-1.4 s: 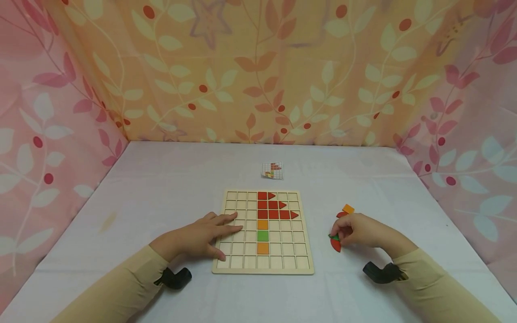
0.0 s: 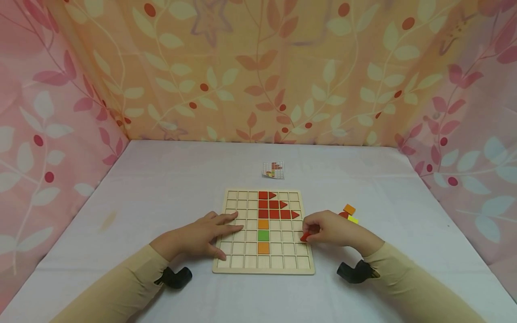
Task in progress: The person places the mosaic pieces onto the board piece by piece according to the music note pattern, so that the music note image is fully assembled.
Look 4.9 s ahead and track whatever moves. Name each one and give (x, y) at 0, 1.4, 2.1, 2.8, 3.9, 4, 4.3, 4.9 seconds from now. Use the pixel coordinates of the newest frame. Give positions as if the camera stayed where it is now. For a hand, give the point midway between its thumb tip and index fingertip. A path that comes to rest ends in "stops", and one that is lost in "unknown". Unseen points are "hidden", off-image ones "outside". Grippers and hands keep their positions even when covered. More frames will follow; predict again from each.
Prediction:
red quarter-circle tile: (306, 236) (265, 260) stops
right hand: (305, 241) (266, 259) (265, 260) (263, 261) (311, 226) (315, 223) (331, 218) (349, 219)

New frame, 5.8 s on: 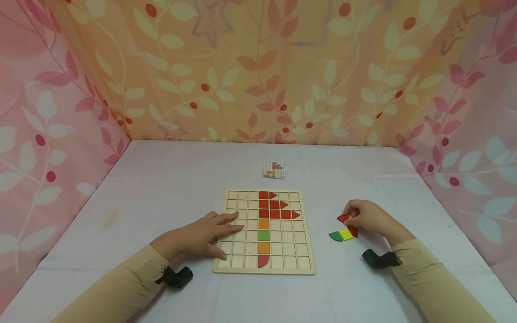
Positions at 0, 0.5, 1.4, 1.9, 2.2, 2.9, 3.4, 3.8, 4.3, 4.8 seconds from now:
red quarter-circle tile: (343, 218) (341, 220) (294, 214) (256, 226) (245, 232) (239, 235) stops
right hand: (344, 222) (341, 224) (293, 214) (256, 225) (245, 229) (239, 232) (239, 233) (238, 237) (247, 227) (280, 216)

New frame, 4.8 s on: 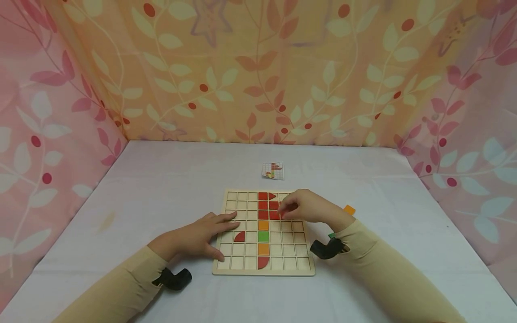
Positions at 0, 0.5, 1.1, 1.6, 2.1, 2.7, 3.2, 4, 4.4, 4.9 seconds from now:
red quarter-circle tile: (353, 233) (353, 233) (353, 233) (353, 232) (354, 228) (340, 221) (330, 221) (325, 230) (319, 228) (279, 226)
right hand: (280, 218) (318, 220) (351, 232) (353, 236) (355, 234) (341, 224) (332, 222) (323, 232) (317, 226) (277, 225)

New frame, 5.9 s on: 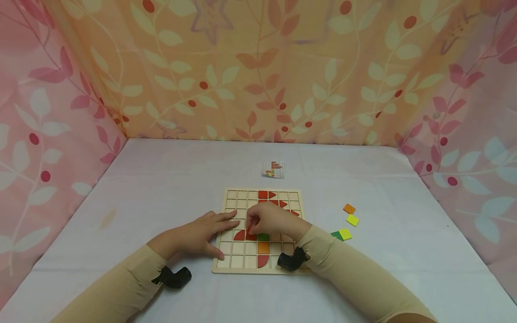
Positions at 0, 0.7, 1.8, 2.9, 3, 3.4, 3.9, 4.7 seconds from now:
orange square tile: (349, 208) (349, 208) hidden (349, 209) (349, 209) (349, 209) (347, 208) (330, 205)
right hand: (247, 232) (248, 234) (296, 212) (351, 210) (351, 211) (350, 212) (347, 211) (332, 207)

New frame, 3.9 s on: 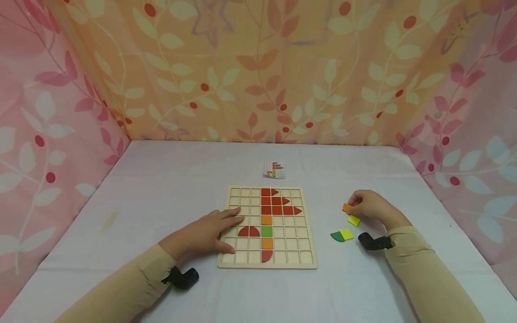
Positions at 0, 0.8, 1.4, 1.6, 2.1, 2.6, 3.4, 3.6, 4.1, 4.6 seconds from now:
orange square tile: (347, 208) (331, 205) (286, 207) (268, 219) (246, 238) (244, 240) stops
right hand: (348, 211) (332, 207) (284, 207) (267, 218) (245, 235) (243, 238) (244, 241) (243, 241) (239, 244) (262, 230)

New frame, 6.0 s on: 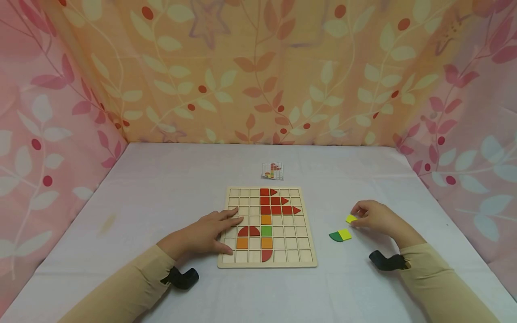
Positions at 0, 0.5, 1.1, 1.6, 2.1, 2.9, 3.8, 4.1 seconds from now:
yellow square tile: (351, 219) (350, 219) (336, 217) (295, 219) (264, 233) (255, 243) stops
right hand: (351, 222) (351, 224) (337, 216) (294, 219) (264, 233) (254, 243) (261, 234) (277, 223)

